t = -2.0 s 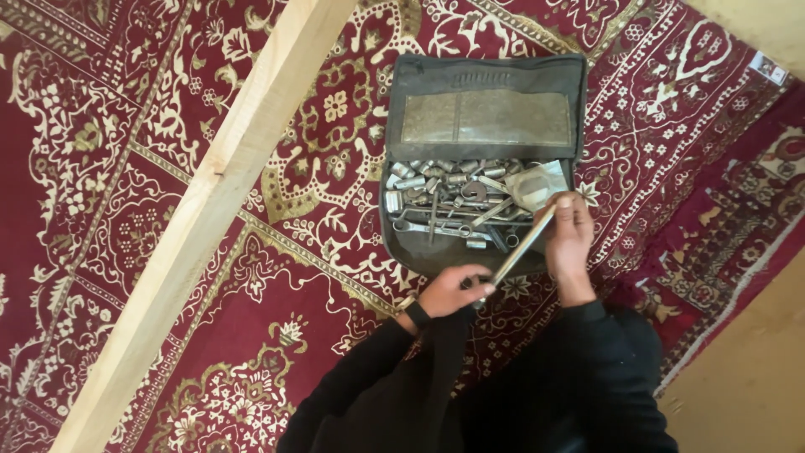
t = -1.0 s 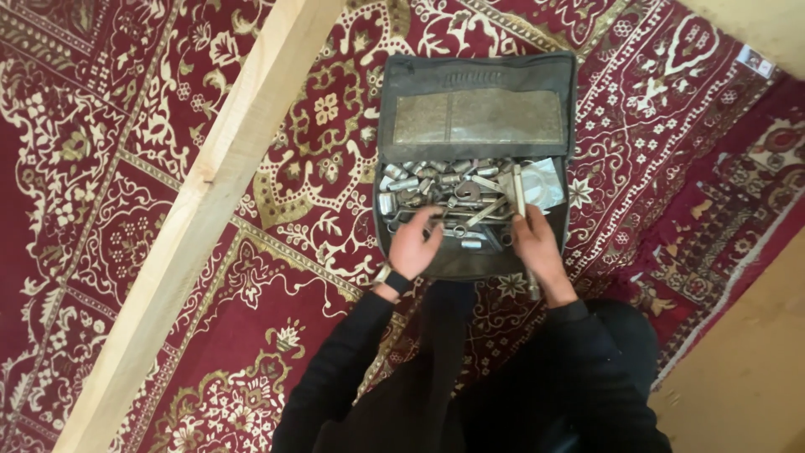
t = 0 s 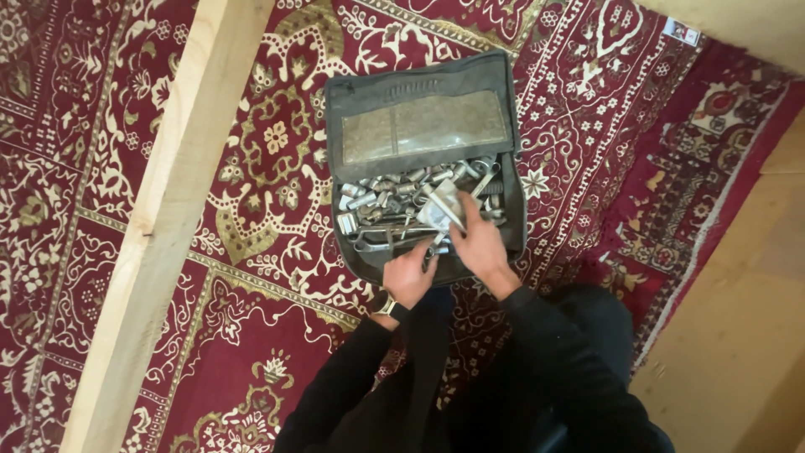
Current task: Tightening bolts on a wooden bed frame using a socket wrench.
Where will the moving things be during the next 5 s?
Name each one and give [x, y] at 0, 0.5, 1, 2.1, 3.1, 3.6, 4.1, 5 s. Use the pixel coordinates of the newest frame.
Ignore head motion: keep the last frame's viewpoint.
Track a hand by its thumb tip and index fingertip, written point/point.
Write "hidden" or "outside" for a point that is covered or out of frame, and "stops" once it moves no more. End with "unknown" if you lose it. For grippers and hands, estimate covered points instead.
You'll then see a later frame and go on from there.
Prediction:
shiny L-shaped socket wrench: [468, 235] [453, 257] [451, 260] [490, 212] [425, 284] [429, 273] [398, 263] [394, 273]
left hand: [435, 258]/[431, 243] [416, 251]/[413, 236] [387, 239]/[389, 224] [410, 240]/[406, 225] [367, 230]/[374, 225] [381, 215]/[386, 210] [331, 204]/[340, 202] [323, 221]/[335, 223]
right hand: [447, 226]/[455, 193] [430, 248]/[434, 203] [428, 254]/[425, 239] [483, 216]/[476, 193] [424, 277]/[408, 272] [424, 267]/[411, 263] [433, 294]/[417, 270] [424, 305]/[413, 282]

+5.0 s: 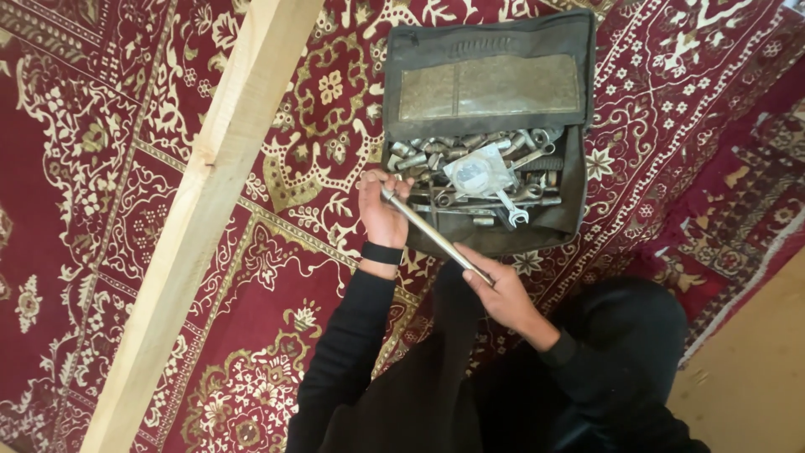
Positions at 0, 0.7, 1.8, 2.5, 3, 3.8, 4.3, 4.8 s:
shiny L-shaped socket wrench: [436, 237] [435, 230] [406, 235] [404, 251] stops
small clear plastic packet: [478, 171] [478, 171] [478, 171] [513, 192] [515, 206] [512, 221] stops
left hand: [370, 175]/[381, 179] [389, 190]/[402, 195] [335, 206]/[340, 200] [333, 212]/[339, 207] [337, 211]/[342, 205] stops
right hand: [464, 272]/[456, 248] [459, 263]/[444, 231] [473, 230]/[447, 203] [461, 208]/[455, 199] [456, 232]/[459, 219] [449, 236]/[444, 192] [463, 212]/[458, 190] [464, 206]/[461, 196]

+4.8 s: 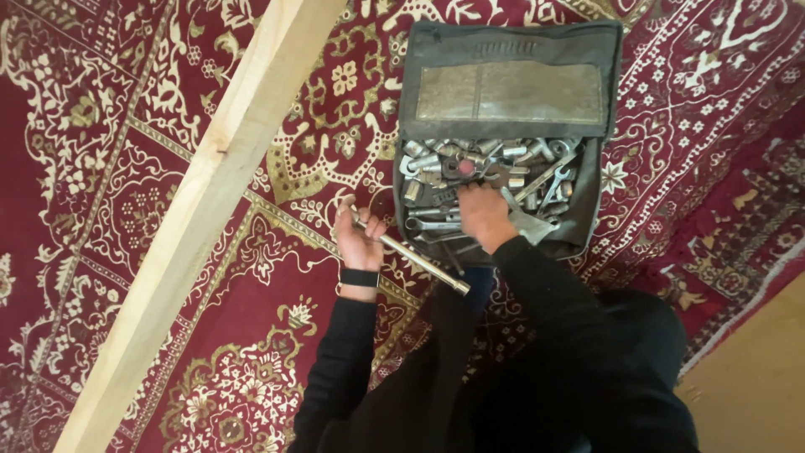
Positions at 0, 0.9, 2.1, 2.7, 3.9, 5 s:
shiny L-shaped socket wrench: [411, 255] [423, 251] [442, 236] [483, 246] [484, 261] [488, 158]
long steel socket wrench handle: hidden [581, 138] [568, 200] [534, 182] stops
rusty pliers: hidden [547, 163] [542, 135] stops
left hand: [344, 208]/[350, 201] [355, 197]/[362, 192] [381, 183]/[399, 186] [417, 197]/[427, 209] [339, 149]/[361, 183] [387, 189]/[398, 190]
right hand: [468, 212]/[466, 202] [582, 99]/[553, 129] [611, 168]/[582, 155] [439, 235]/[450, 226] [429, 236]/[452, 256] [457, 210]/[452, 199]

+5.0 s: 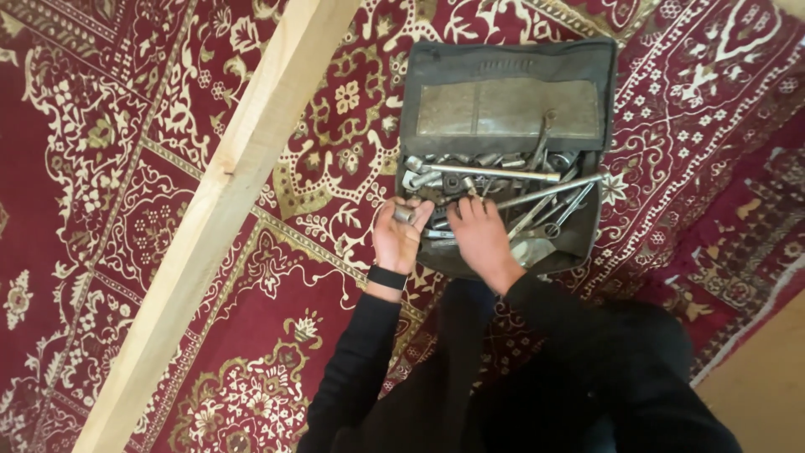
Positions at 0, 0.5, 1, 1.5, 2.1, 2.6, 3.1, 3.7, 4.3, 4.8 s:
grey fabric tool case: [506, 156] [506, 156] [506, 156] [506, 156] [506, 156] [506, 156] [506, 156] [506, 156] [479, 154] [461, 115]
long steel socket wrench handle: [535, 195] [542, 195] [483, 210] [484, 188] [531, 217] [547, 225] [610, 237] [659, 234] [693, 314] [726, 286]
steel socket: [404, 215] [400, 222] [379, 207] [445, 188] [484, 205] [490, 222] [519, 233] [568, 226] [738, 270] [749, 244]
left hand: [390, 202]/[401, 203] [389, 211]/[396, 211] [368, 201]/[379, 197] [424, 186]/[445, 176] [469, 202]/[487, 199] [489, 167]/[536, 169] [512, 174]/[570, 189] [543, 168]/[602, 171] [571, 262]/[571, 257] [556, 124]/[551, 116]
right hand: [459, 222]/[454, 211] [464, 222]/[456, 209] [446, 208]/[448, 182] [471, 189]/[464, 170] [506, 217]/[508, 196] [522, 223]/[515, 208] [581, 237]/[531, 206] [598, 222]/[595, 192] [779, 281]/[762, 271] [789, 256]/[766, 252]

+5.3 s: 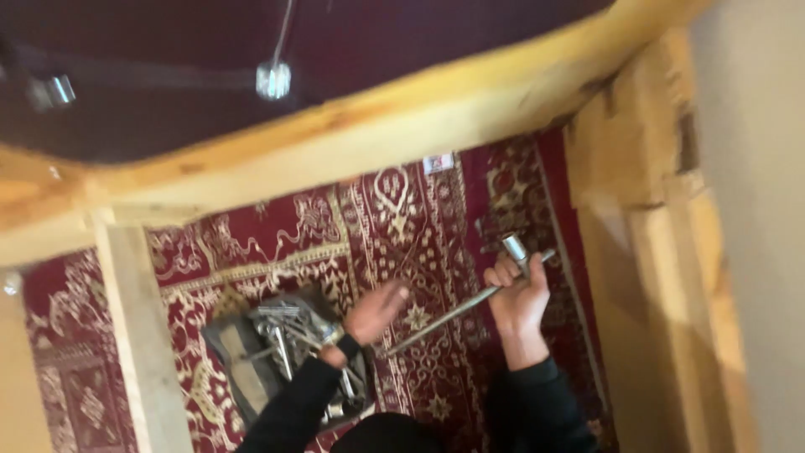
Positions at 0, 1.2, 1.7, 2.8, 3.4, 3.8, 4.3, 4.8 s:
long steel socket wrench handle: [465, 306] [496, 143] [555, 117] [583, 120] [509, 145] [519, 146] [534, 150] [517, 157]
steel socket: [514, 248] [591, 111] [586, 107] [596, 105] [602, 99] [600, 100] [597, 109] [592, 120]
left hand: [404, 294]/[403, 288] [442, 155]/[454, 141] [554, 116]/[577, 96] [577, 115]/[556, 104] [453, 164]/[442, 159] [474, 163]/[466, 154] [490, 176]/[484, 177] [457, 170]/[451, 164]
right hand: [537, 253]/[522, 262] [604, 129]/[585, 124] [596, 117]/[580, 132] [607, 114]/[588, 116] [603, 117]/[598, 114] [592, 115]/[590, 116] [585, 132]/[584, 125] [604, 138]/[579, 133]

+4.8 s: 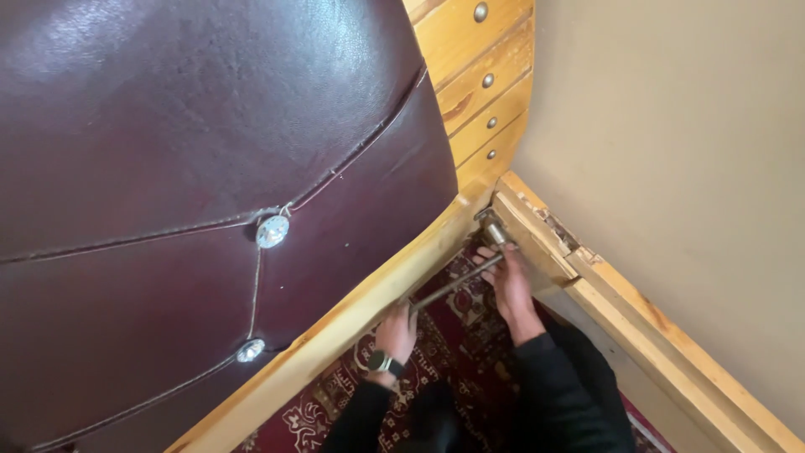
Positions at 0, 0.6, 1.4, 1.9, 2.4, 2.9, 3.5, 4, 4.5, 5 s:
long steel socket wrench handle: [458, 282] [466, 247] [445, 286] [449, 276] [438, 290] [475, 245] [487, 238] [446, 277] [434, 290] [503, 239]
left hand: [417, 314]/[410, 310] [460, 260]/[454, 246] [398, 329]/[404, 314] [410, 305]/[412, 299] [382, 327]/[378, 317] [475, 266]/[478, 249] [497, 243]/[494, 234] [399, 313]/[400, 304] [386, 326]/[385, 314] [504, 243]/[510, 221]
right hand: [510, 242]/[492, 245] [506, 231]/[491, 245] [502, 235]/[492, 244] [494, 240]/[488, 228] [502, 247]/[484, 250] [509, 235]/[488, 251] [500, 231]/[490, 250] [497, 233]/[491, 234] [513, 242]/[493, 247] [514, 233]/[492, 256]

